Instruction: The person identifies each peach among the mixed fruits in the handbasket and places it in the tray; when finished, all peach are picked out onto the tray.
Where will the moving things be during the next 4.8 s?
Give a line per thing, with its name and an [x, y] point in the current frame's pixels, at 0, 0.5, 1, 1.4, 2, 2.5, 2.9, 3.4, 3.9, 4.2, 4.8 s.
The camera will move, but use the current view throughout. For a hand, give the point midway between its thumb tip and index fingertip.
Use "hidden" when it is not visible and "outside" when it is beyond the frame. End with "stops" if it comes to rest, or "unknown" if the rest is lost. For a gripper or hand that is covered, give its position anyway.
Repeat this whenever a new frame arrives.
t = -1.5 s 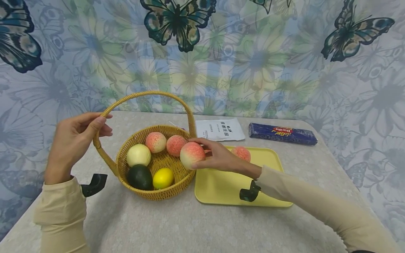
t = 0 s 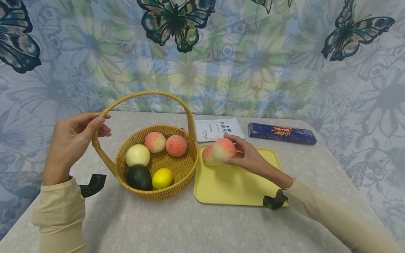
pink and cream peach: [223, 150] [237, 150] [249, 149] [254, 148] [264, 148] [266, 151] [268, 155] [267, 157] [266, 159] stops
right hand: [218, 148] [231, 147] [243, 146] [249, 146] [258, 145] [261, 147] [263, 150] [262, 153] [260, 156] stops

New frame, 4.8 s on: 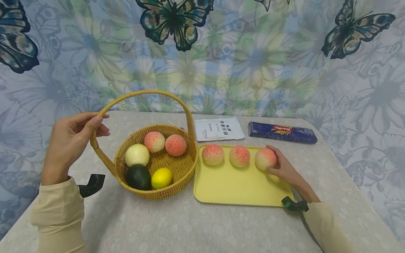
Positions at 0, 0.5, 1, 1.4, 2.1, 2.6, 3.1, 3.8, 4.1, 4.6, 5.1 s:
right hand: [260, 156] [259, 155] [259, 155] [259, 154] [266, 146] [245, 141] [213, 144] [192, 142] [182, 140] [171, 143] [161, 137]

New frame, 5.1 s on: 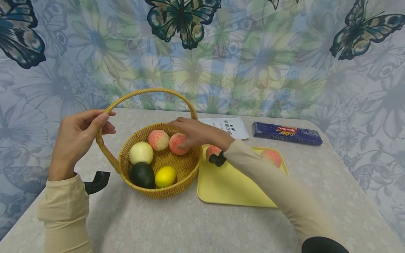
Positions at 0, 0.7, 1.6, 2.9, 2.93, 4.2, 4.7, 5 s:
reddish pink peach: [179, 143] [180, 144] [179, 145] [178, 148] [178, 148] [172, 152] [176, 150] [181, 151]
right hand: [167, 136] [161, 134] [163, 137] [169, 148] [169, 148] [165, 150] [167, 150] [173, 150]

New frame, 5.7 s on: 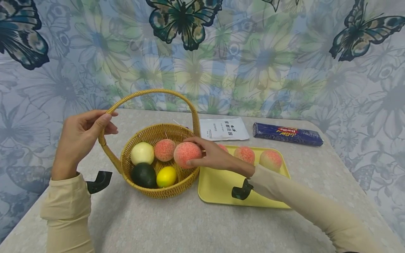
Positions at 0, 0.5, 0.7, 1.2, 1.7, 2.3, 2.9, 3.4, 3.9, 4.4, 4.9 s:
reddish pink peach: [188, 155] [196, 159] [200, 160] [203, 163] [210, 169] [215, 178] [219, 178] [223, 175] [220, 179] stops
right hand: [180, 152] [190, 155] [192, 156] [196, 159] [204, 165] [208, 174] [213, 174] [216, 172] [214, 176] stops

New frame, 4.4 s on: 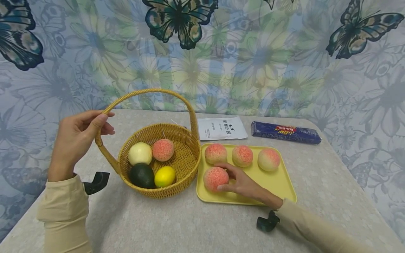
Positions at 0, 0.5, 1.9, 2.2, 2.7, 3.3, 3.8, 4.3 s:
right hand: [210, 177] [210, 177] [203, 158] [190, 151] [172, 147] [161, 144] [157, 142] [155, 143]

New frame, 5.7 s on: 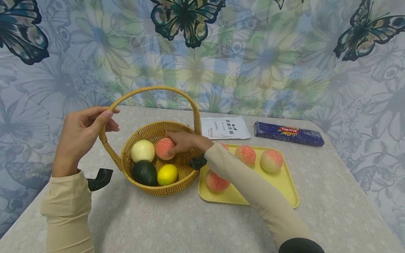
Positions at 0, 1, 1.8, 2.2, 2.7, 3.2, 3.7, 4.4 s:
speckled pink peach: [166, 148] [167, 149] [167, 145] [171, 147] [172, 151] [174, 153] [176, 151] [184, 159]
right hand: [161, 147] [161, 148] [160, 143] [162, 145] [164, 147] [166, 149] [170, 147] [176, 156]

